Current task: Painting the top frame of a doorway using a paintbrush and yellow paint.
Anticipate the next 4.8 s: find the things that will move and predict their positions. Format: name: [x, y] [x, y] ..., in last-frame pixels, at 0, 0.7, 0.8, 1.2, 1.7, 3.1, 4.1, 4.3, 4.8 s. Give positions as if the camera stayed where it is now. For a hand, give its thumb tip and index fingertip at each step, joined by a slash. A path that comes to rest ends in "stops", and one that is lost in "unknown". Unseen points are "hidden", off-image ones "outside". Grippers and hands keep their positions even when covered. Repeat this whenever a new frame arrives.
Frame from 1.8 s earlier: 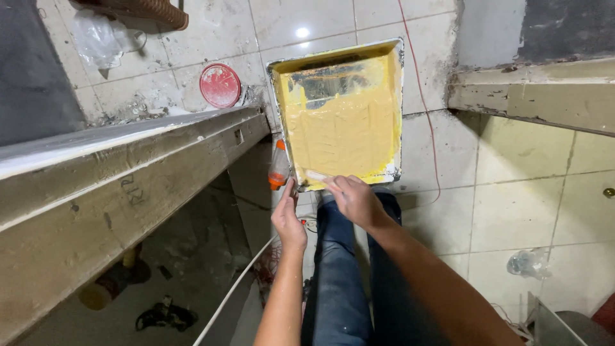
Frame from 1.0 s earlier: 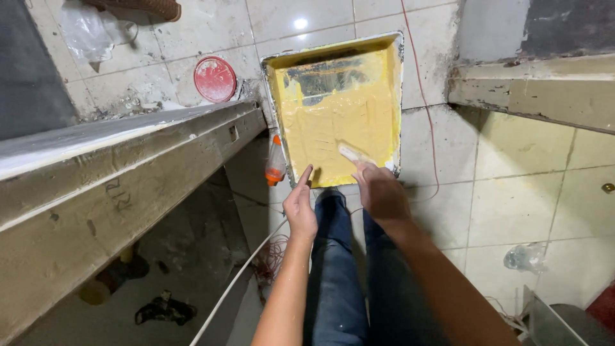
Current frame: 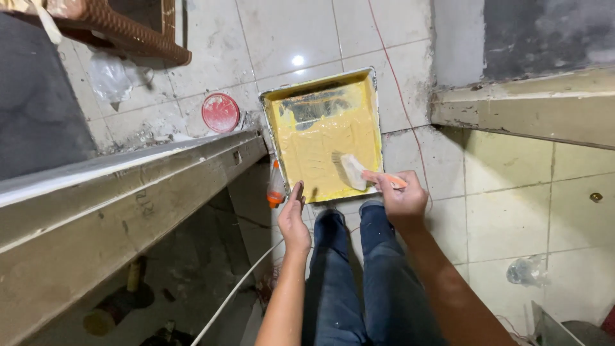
paintbrush with orange handle: [366, 176] [389, 235] [392, 244] [419, 292] [446, 342] hidden hidden hidden hidden
left hand: [295, 200]/[299, 184] [307, 255]/[315, 230] [306, 270]/[315, 244] [313, 309]/[319, 270] [320, 342]/[327, 295] unknown
right hand: [382, 177]/[387, 178] [400, 244]/[405, 236] [406, 254]/[409, 245] [433, 302]/[431, 285] outside/[465, 332] unknown

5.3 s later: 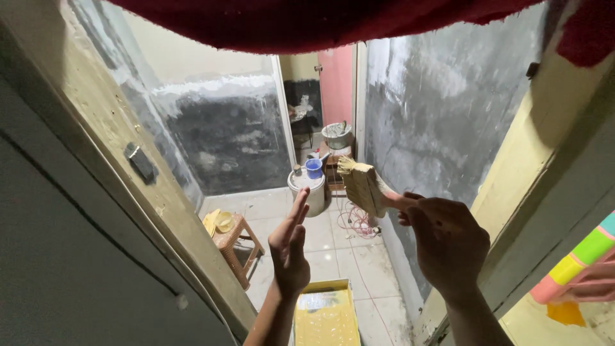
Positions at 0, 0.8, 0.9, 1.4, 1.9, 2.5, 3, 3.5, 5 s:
paintbrush with orange handle: [382, 195] [415, 194] [416, 182] [382, 77] outside outside outside outside outside
left hand: [299, 223]/[302, 193] [317, 229]/[317, 181] [317, 221]/[315, 173] [276, 166]/[285, 114] [240, 127]/[252, 77] [229, 100]/[241, 53] [214, 97]/[225, 50] [208, 104]/[219, 53] [165, 82]/[176, 24]
right hand: [414, 208]/[418, 201] [450, 216]/[467, 206] [454, 204]/[471, 202] [438, 114]/[425, 139] [310, 3]/outside outside outside outside outside

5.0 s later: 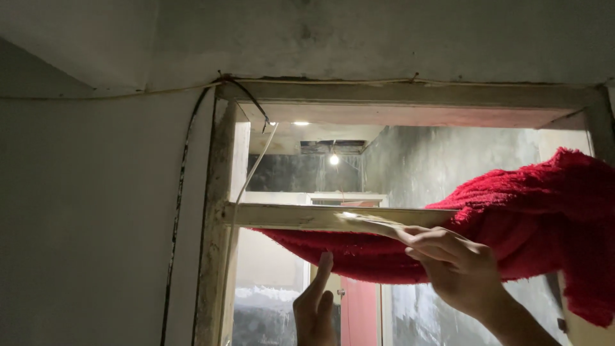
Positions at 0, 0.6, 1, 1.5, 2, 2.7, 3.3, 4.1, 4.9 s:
paintbrush with orange handle: [387, 229] [412, 225] [389, 223] [367, 223] [404, 230] [409, 225] [388, 225] [373, 225] [368, 217]
left hand: [324, 290]/[324, 256] [331, 285]/[331, 253] [325, 266]/[324, 238] [320, 274]/[320, 244] [311, 282]/[313, 249] [305, 287]/[306, 253] [303, 283]/[303, 251] [291, 289]/[290, 256] [283, 292]/[280, 259]
right hand: [410, 252]/[411, 241] [433, 242]/[432, 233] [408, 232]/[412, 223] [394, 234]/[393, 235] [424, 244]/[430, 234] [428, 233]/[434, 227] [406, 236]/[406, 230] [387, 245]/[390, 238] [385, 226]/[389, 217]

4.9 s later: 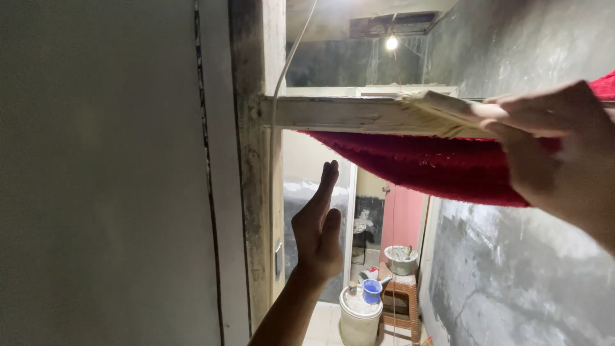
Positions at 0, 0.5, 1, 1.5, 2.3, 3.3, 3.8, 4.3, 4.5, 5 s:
paintbrush with orange handle: [466, 111] [378, 112] [423, 113] [408, 119] [367, 110] [369, 114] [330, 114] [370, 115] [355, 116] [362, 114]
left hand: [334, 208]/[330, 167] [332, 208]/[326, 164] [331, 206]/[322, 164] [327, 211]/[319, 169] [318, 209]/[308, 165] [306, 214]/[293, 167] [306, 209]/[288, 160] [301, 215]/[285, 173] [302, 211]/[285, 168] [299, 182]/[286, 148]
right hand: [495, 125]/[505, 110] [411, 135]/[396, 127] [448, 136]/[460, 115] [432, 143]/[431, 126] [394, 126]/[397, 104] [394, 141]/[396, 116] [348, 133]/[354, 112] [381, 115]/[397, 87] [359, 115]/[377, 87] [368, 100]/[388, 76]

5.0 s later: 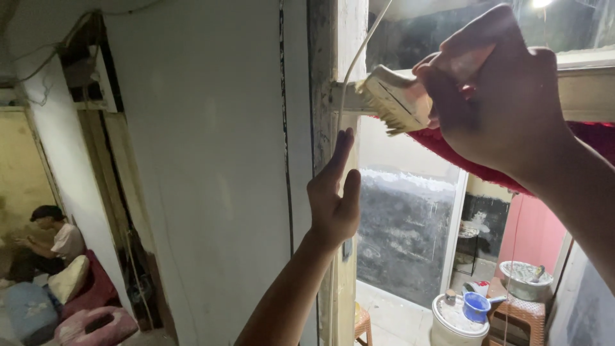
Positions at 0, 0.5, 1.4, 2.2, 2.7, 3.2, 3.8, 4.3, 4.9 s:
paintbrush with orange handle: [415, 94] [406, 84] [409, 87] [394, 92] [389, 88] [373, 105] [394, 92] [404, 93] [430, 101]
white electrical cable: [343, 96] [343, 96] [345, 92] [343, 91] [342, 90] [331, 90] [333, 97] [340, 94] [339, 97]
left hand: [355, 167]/[346, 133] [350, 143]/[342, 114] [350, 121]/[343, 93] [344, 109]/[344, 96] [339, 108]/[341, 90] [328, 103]/[329, 86] [328, 111]/[326, 96] [338, 112]/[337, 93] [358, 126]/[352, 105]
right hand: [423, 78]/[449, 47] [424, 50]/[444, 42] [433, 53]/[461, 47] [410, 64]/[431, 58] [399, 71]/[423, 60] [378, 106]/[393, 95] [390, 73]/[418, 70] [421, 73]/[444, 71] [456, 85]/[482, 79]

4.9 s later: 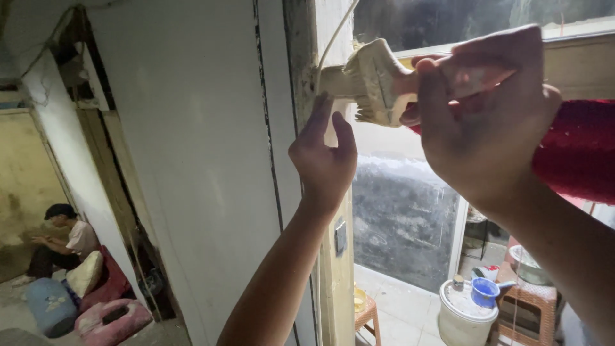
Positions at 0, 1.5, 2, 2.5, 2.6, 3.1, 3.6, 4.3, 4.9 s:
paintbrush with orange handle: [406, 84] [576, 109] [597, 116] [549, 178] [548, 184] [510, 219] [500, 258] [477, 344] outside
left hand: [337, 115]/[328, 92] [377, 140]/[375, 103] [384, 146]/[382, 109] [386, 165]/[384, 132] [387, 171]/[389, 136] [395, 198]/[398, 167] [402, 242]/[407, 212] [413, 315]/[418, 291] outside
right hand: [435, 64]/[464, 54] outside outside outside/[576, 209] outside/[584, 210] [576, 224]/[578, 205] [549, 265]/[561, 258] outside/[506, 344] outside

